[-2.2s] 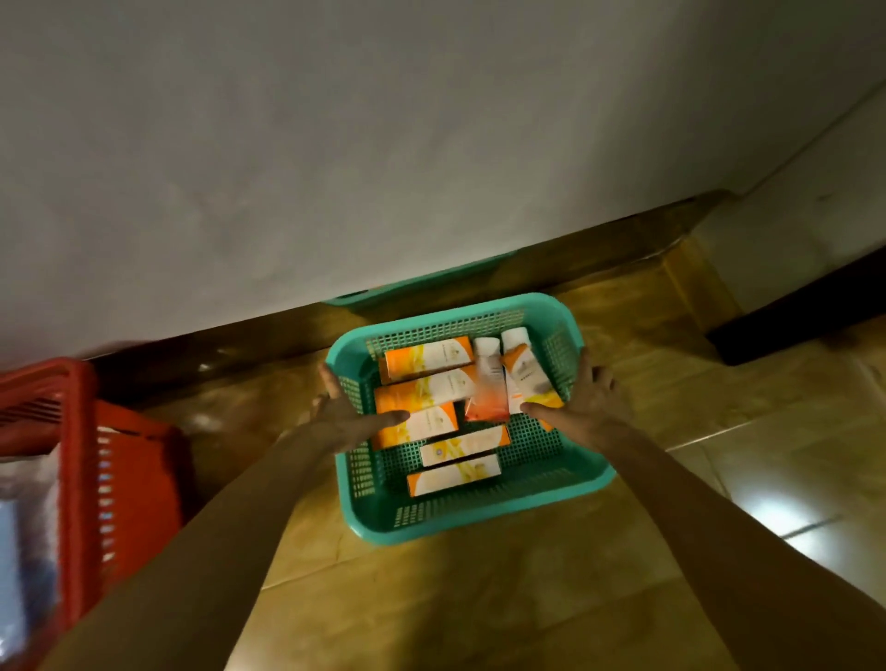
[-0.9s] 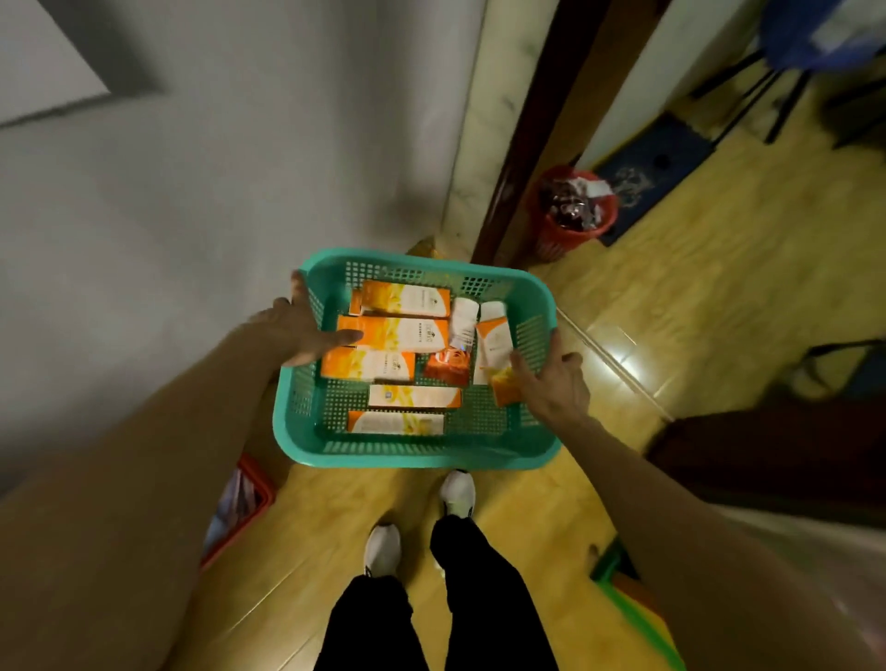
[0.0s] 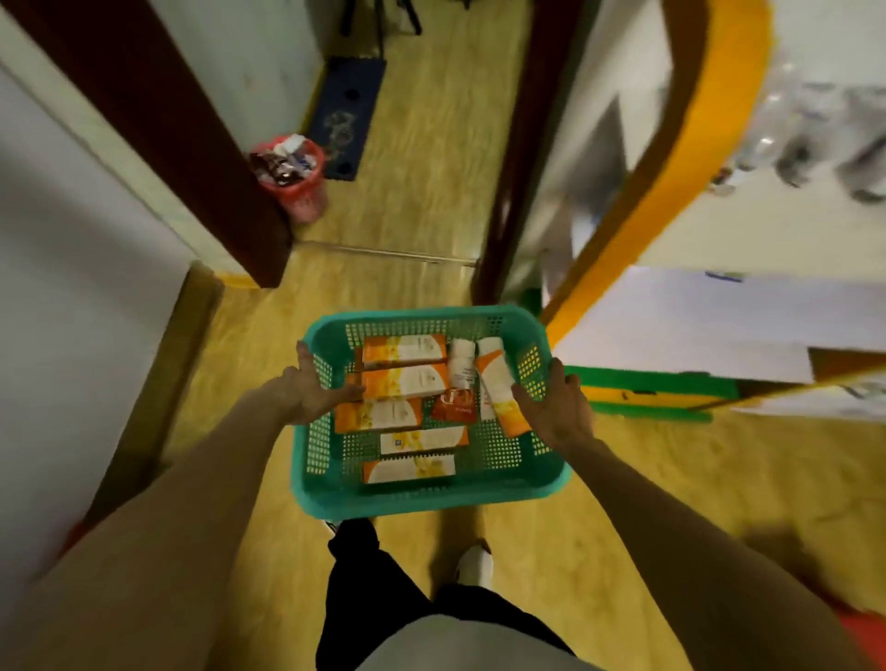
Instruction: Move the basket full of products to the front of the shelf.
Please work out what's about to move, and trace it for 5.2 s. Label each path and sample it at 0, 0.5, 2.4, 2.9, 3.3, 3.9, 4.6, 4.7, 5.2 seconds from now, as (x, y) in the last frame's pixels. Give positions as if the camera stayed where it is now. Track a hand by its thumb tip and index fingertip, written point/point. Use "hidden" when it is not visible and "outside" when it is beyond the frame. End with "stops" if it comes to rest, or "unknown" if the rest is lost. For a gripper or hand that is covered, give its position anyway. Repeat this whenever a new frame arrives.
green plastic basket: (429, 412) (668, 485) outside outside outside outside outside outside outside
left hand: (365, 388)/(300, 337) (584, 421)/(508, 354) unknown
right hand: (516, 387)/(554, 364) (716, 475)/(740, 491) outside outside unknown

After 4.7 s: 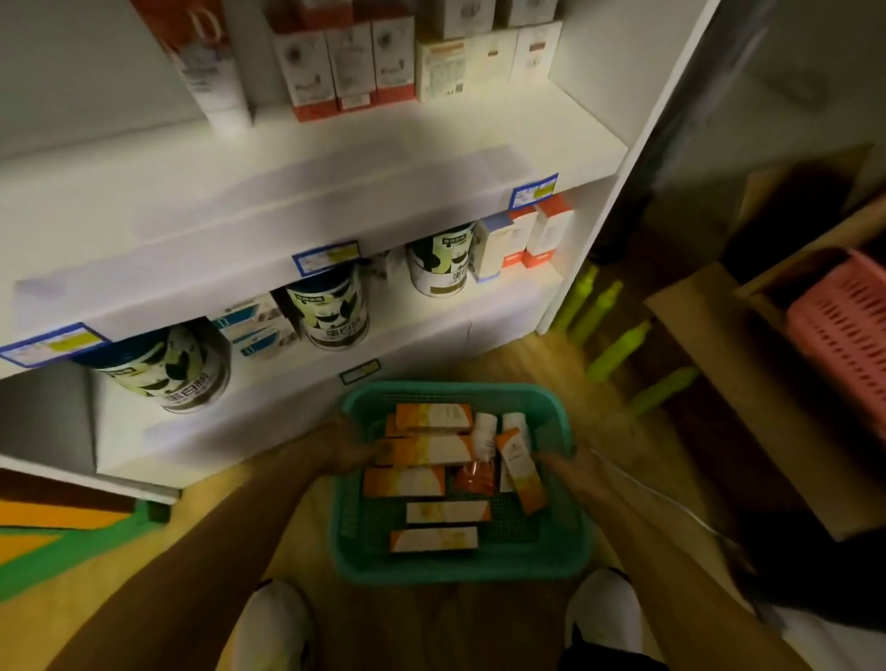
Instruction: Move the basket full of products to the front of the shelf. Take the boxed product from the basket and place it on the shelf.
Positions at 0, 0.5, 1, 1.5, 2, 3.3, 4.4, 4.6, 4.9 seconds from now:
orange and white box: (433, 416) (433, 416) (433, 416) (456, 383) (443, 408) outside outside outside outside
orange and white box: (428, 450) (428, 450) (428, 450) (453, 431) (453, 450) (374, 197) outside outside outside
left hand: (393, 456)/(376, 443) (447, 464)/(432, 429) (421, 454)/(422, 400) (431, 440)/(424, 411) (425, 449)/(414, 419) (248, 157)/outside outside outside unknown
right hand: (531, 457)/(546, 451) (465, 469)/(486, 433) (464, 473)/(460, 435) (464, 462)/(469, 424) (472, 470)/(476, 435) (414, 98)/(449, 20) outside outside outside

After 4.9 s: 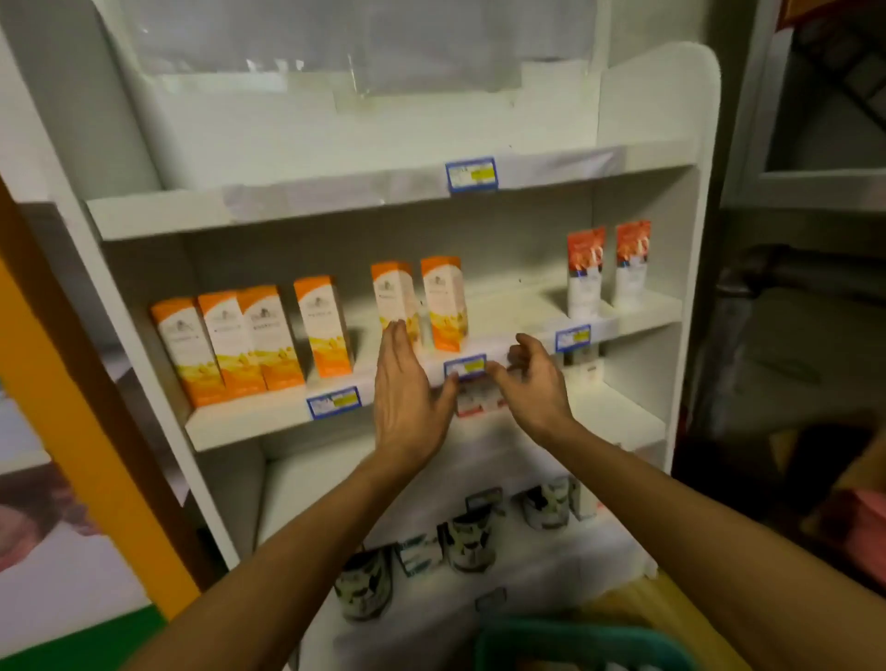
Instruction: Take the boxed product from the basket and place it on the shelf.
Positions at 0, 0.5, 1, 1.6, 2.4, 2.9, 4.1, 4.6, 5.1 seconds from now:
orange and white box: hidden (564, 670) (564, 670) outside outside outside (418, 355) (395, 312) (394, 304)
orange and white box: outside outside outside outside outside outside (478, 360) (455, 308) (444, 292)
left hand: (458, 370)/(399, 318) (558, 590)/(542, 517) outside/(560, 635) outside/(557, 662) outside/(539, 668) outside (423, 366)/(399, 335) (396, 316)/(377, 295) (394, 317)/(378, 290)
right hand: (488, 362)/(517, 335) (577, 585)/(595, 547) outside outside outside outside (448, 344)/(481, 325) (423, 284)/(458, 267) (424, 291)/(453, 267)

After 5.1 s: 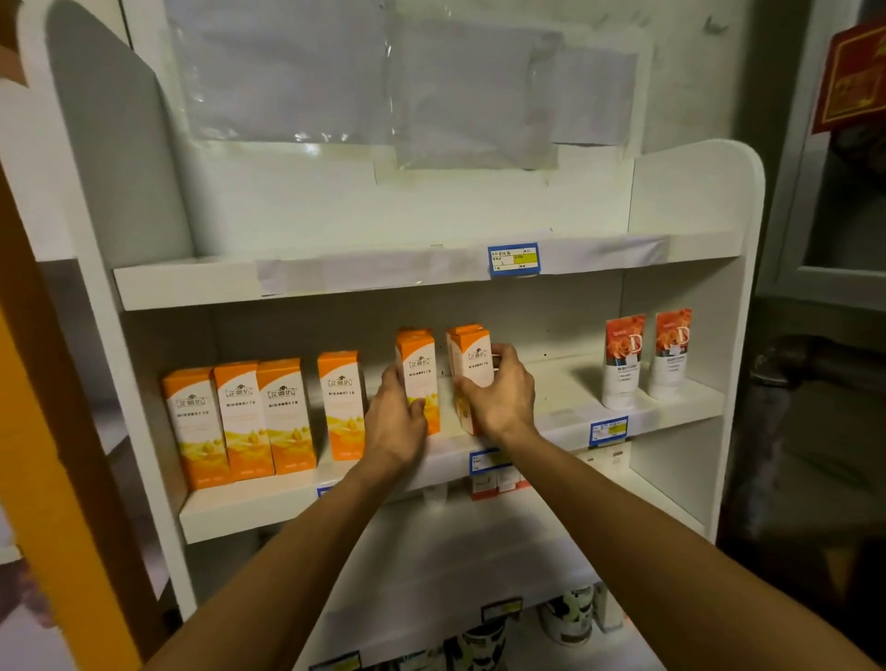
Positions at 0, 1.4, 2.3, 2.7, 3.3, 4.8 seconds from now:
orange and white box: outside outside outside outside outside (516, 399)
red and white tube: outside outside outside outside outside (589, 410)
left hand: (420, 400)/(405, 368) outside outside outside outside (549, 389)/(516, 358)
right hand: (455, 375)/(486, 350) outside outside outside outside (621, 410)/(618, 378)

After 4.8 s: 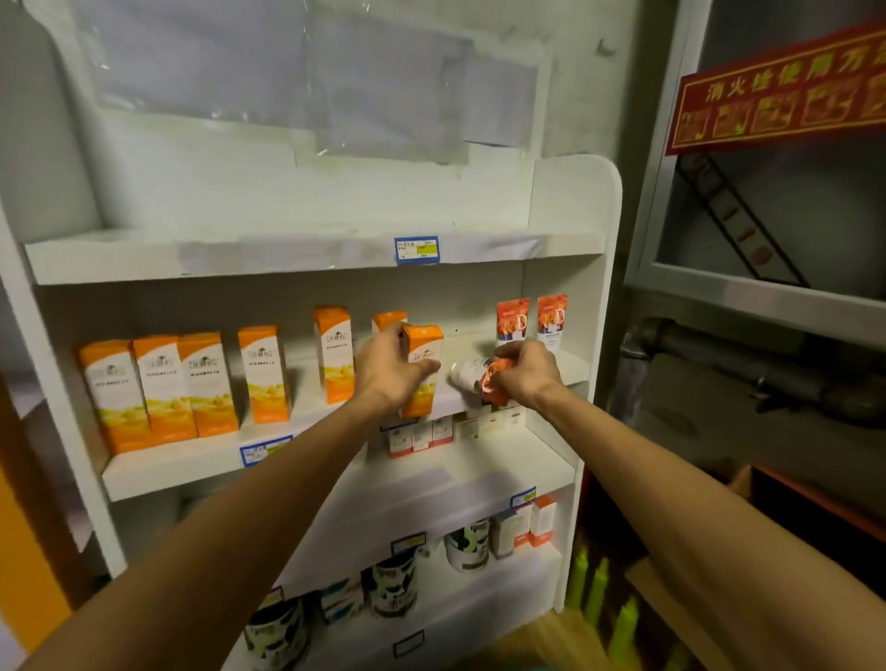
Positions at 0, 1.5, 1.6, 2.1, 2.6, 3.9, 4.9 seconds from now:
orange and white box: (421, 369) (430, 341) stops
orange and white box: outside outside outside outside outside outside (463, 553)
orange and white box: outside outside outside outside outside outside (492, 577)
left hand: (441, 360)/(417, 334) (445, 371)/(427, 309) (448, 383)/(429, 319) (453, 446)/(436, 383) outside/(481, 649) outside (473, 559)/(456, 526)
right hand: (499, 376)/(500, 351) (489, 386)/(503, 351) (490, 392)/(503, 359) (490, 455)/(506, 412) outside/(542, 640) outside (498, 546)/(508, 541)

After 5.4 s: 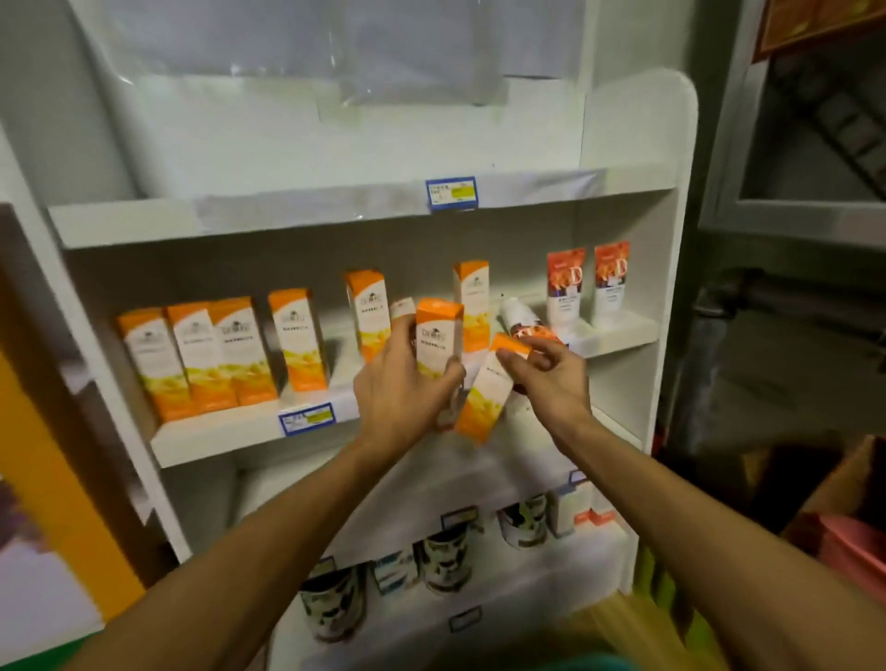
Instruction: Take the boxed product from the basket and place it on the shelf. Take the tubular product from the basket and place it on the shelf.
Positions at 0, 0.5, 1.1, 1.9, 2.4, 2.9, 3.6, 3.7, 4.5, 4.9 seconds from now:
orange and white box: (438, 354) (362, 316) (356, 295) stops
orange and white box: (491, 387) (422, 318) (415, 316) stops
orange and white box: outside outside outside outside outside outside outside outside (394, 385) (387, 325)
red and white tube: outside outside outside outside outside outside outside outside (504, 389) (474, 320)
left hand: (459, 354)/(428, 320) (386, 320)/(350, 308) (417, 352)/(370, 292) outside outside outside outside outside/(467, 659) (407, 360)/(381, 333) (397, 306)/(376, 274)
right hand: (500, 357)/(517, 343) (424, 300)/(441, 273) (450, 339)/(457, 312) outside outside outside outside outside (515, 342)/(517, 366) (487, 284)/(489, 281)

